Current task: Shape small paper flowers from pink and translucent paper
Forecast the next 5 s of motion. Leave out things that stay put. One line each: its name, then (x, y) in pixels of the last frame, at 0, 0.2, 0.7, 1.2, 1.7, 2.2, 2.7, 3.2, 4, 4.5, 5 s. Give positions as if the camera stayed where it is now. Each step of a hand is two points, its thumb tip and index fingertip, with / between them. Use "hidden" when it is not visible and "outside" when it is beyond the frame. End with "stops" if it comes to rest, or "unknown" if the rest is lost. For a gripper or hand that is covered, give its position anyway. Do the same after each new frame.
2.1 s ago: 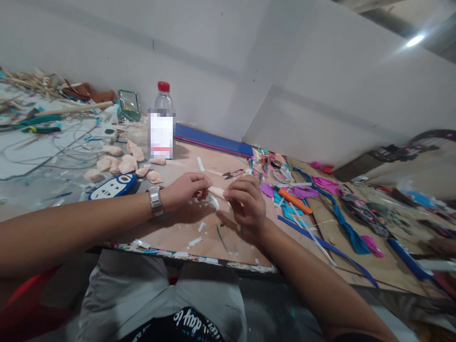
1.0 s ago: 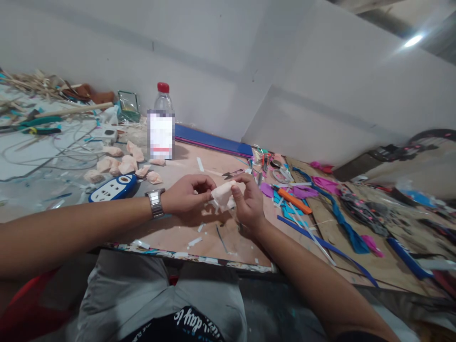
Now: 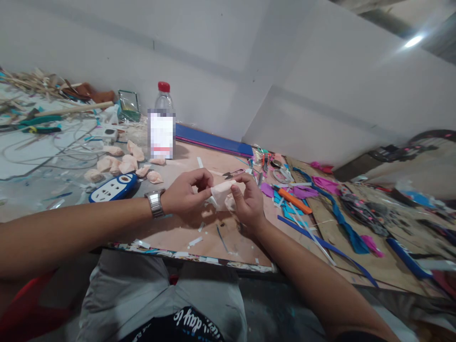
left hand: (216, 191)/(211, 190) (216, 191)/(208, 191) (214, 191)/(208, 192) (214, 192)/(208, 189) (214, 194)/(207, 191) (212, 195)/(211, 192) (211, 195)/(211, 196) (220, 195)/(210, 196) (215, 190)/(216, 191) (210, 182)/(209, 177) (212, 188)/(205, 192)
right hand: (233, 185)/(232, 182) (234, 184)/(232, 182) (232, 183)/(231, 182) (231, 183)/(230, 182) (233, 182)/(231, 181) (232, 181)/(231, 181) (233, 181)/(231, 181) (232, 185)/(232, 182) (225, 196)/(222, 194) (222, 202)/(222, 197) (226, 201)/(220, 203)

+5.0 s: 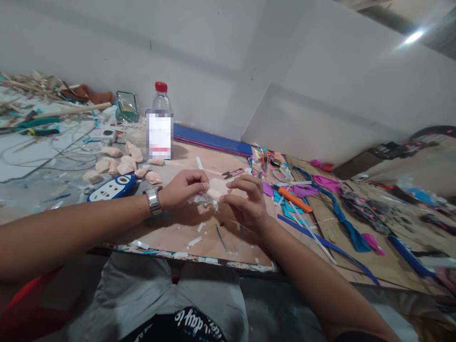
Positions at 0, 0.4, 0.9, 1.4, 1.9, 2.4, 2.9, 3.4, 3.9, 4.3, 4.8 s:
pale pink paper petal: (217, 189) (218, 190) (218, 190) (217, 192) (216, 194) (217, 193) (217, 195) stops
left hand: (211, 187)/(203, 192) (214, 185)/(207, 190) (216, 177)/(207, 188) (214, 178)/(206, 187) (218, 196)/(214, 192) (219, 192)/(215, 189) (218, 191)/(219, 182) (219, 194)/(213, 189) (214, 194)/(216, 198) (216, 194)/(218, 196) (219, 195)/(219, 197)
right hand: (225, 201)/(218, 202) (224, 203)/(219, 202) (229, 198)/(224, 199) (227, 200)/(223, 198) (219, 194)/(219, 191) (218, 194)/(219, 186) (220, 192)/(223, 189) (217, 194)/(216, 188) (218, 194)/(215, 186) (218, 195)/(214, 191) (216, 196)/(216, 192)

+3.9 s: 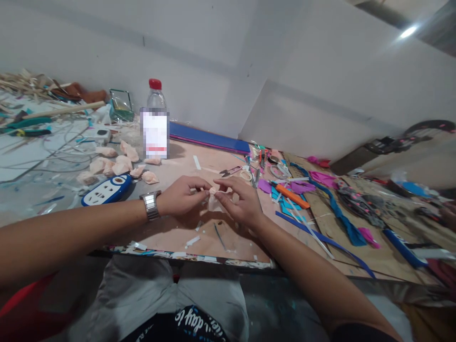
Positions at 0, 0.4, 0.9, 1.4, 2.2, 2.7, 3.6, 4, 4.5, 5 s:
left hand: (211, 192)/(214, 197) (214, 193)/(215, 195) (217, 194)/(216, 196) (215, 190)/(215, 192) (213, 185)/(211, 191) (212, 187)/(211, 195) (214, 189)/(216, 196) (215, 192)/(218, 198) (217, 190)/(217, 197) (213, 183)/(211, 196)
right hand: (216, 193)/(212, 185) (215, 194)/(211, 189) (214, 195)/(214, 191) (213, 195)/(214, 187) (217, 190)/(217, 191) (214, 192)/(217, 195) (215, 193)/(212, 185) (214, 193)/(211, 188) (212, 196)/(210, 185) (215, 192)/(215, 189)

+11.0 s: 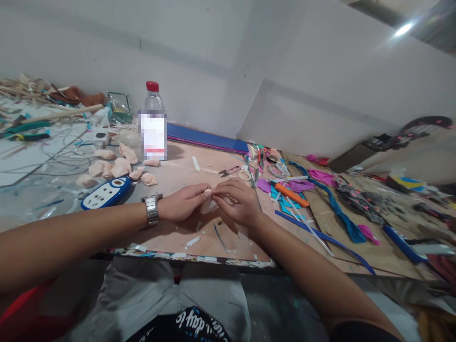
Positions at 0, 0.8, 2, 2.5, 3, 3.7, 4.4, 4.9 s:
pale pink paper petal: (209, 198) (209, 194) (209, 196) (210, 196) (205, 187) (203, 189) (202, 189) (209, 193)
left hand: (214, 190)/(209, 202) (214, 190)/(213, 200) (215, 194)/(223, 182) (213, 190)/(212, 180) (202, 175)/(204, 173) (201, 174)/(202, 177) (203, 176)/(203, 175) (206, 180)/(205, 178)
right hand: (214, 195)/(212, 193) (214, 194)/(215, 194) (212, 196)/(211, 192) (210, 196)/(212, 191) (216, 193)/(213, 179) (216, 195)/(214, 178) (226, 188)/(214, 180) (220, 192)/(211, 186)

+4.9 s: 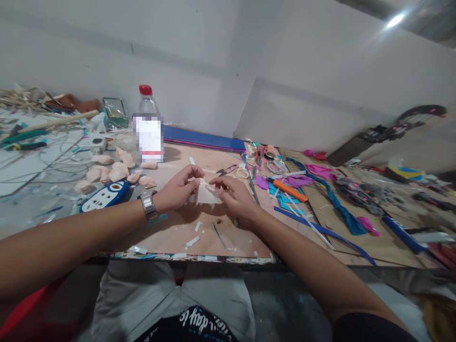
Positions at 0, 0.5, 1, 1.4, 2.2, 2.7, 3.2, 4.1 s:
left hand: (203, 180)/(203, 178) (208, 185)/(207, 182) (211, 186)/(209, 185) (215, 190)/(211, 186) (212, 190)/(210, 186) (211, 189)/(208, 186) (213, 189)/(213, 187) (215, 193)/(218, 189)
right hand: (218, 191)/(209, 185) (213, 189)/(209, 188) (210, 192)/(211, 189) (211, 190)/(212, 189) (211, 192)/(211, 189) (211, 191)/(211, 189) (210, 191)/(211, 190) (208, 193)/(218, 191)

